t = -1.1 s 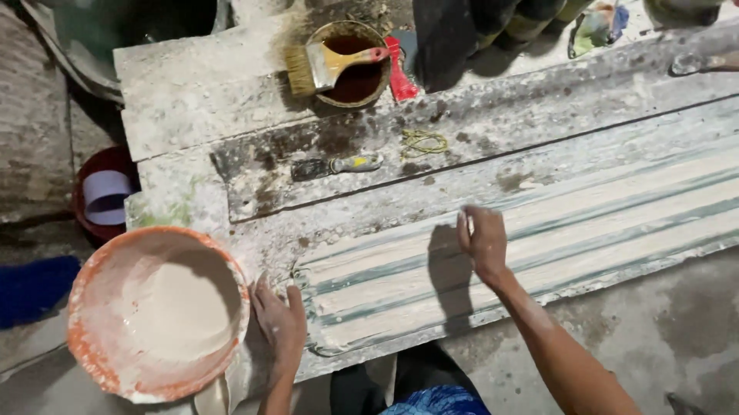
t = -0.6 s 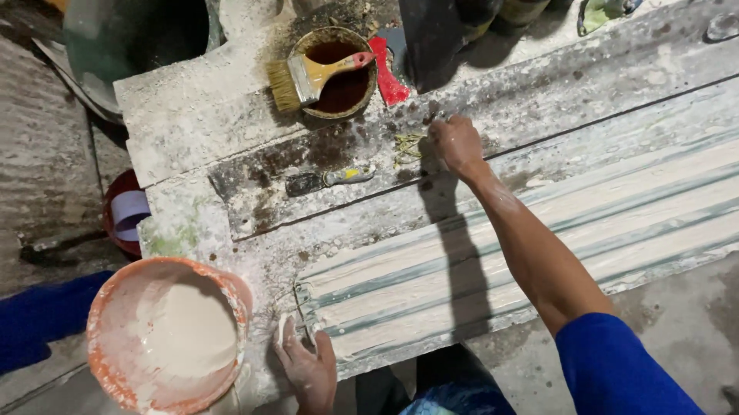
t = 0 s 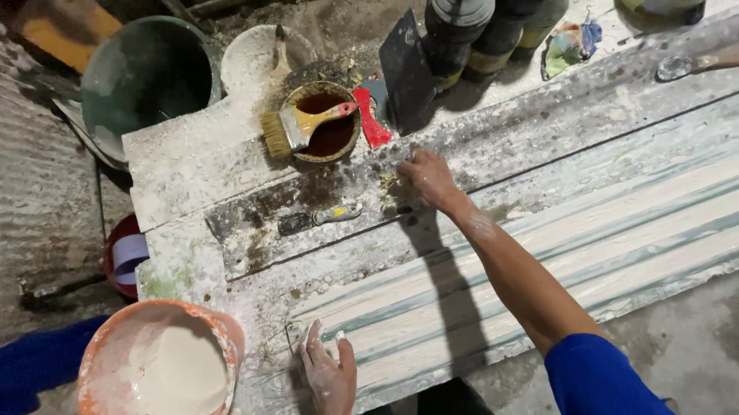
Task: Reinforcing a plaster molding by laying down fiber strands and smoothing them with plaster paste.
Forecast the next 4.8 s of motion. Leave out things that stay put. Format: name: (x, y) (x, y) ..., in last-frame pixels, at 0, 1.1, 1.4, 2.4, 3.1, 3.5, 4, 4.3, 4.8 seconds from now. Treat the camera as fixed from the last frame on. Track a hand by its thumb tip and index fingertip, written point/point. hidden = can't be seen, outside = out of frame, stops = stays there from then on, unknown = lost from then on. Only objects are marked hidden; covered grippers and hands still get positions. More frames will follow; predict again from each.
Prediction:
yellowish fiber string loop: (396, 180) (330, 410) (315, 406) (308, 411) (313, 405) (307, 403) (310, 399) (309, 393) (293, 382)
left hand: (343, 344)/(316, 325) outside outside outside (316, 414)/(277, 414) (314, 413)/(280, 410) (298, 413)/(291, 414) (298, 403)/(288, 404) (289, 411)/(262, 396)
right hand: (403, 183)/(399, 171) outside/(332, 399) outside/(318, 400) (335, 407)/(340, 407) (355, 395)/(361, 393) outside outside/(323, 391) (353, 404)/(359, 359) (474, 262)/(480, 264)

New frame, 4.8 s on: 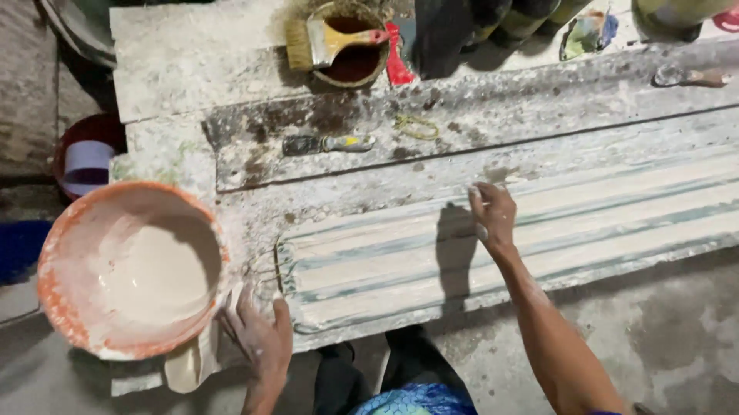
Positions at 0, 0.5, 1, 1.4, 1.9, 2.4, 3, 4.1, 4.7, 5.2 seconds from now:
yellowish fiber string loop: (416, 127) (416, 123) (434, 130) (431, 127) (494, 128) (393, 301) (295, 325) (322, 333) (303, 329) (304, 327)
left hand: (280, 297)/(253, 279) (349, 259)/(324, 244) (387, 228)/(363, 209) (441, 127)/(406, 106) (427, 110)/(414, 111) (383, 308)/(371, 304) (286, 342)/(278, 334) (311, 335)/(274, 333) (312, 334)/(278, 328) (287, 328)/(281, 326)
right hand: (474, 186)/(479, 189) (430, 112)/(432, 124) (449, 112)/(450, 124) (445, 123)/(447, 121) (497, 115)/(504, 109) (413, 298)/(403, 301) (303, 327)/(301, 317) (340, 321)/(345, 316) (428, 314)/(435, 303) (307, 353)/(313, 313)

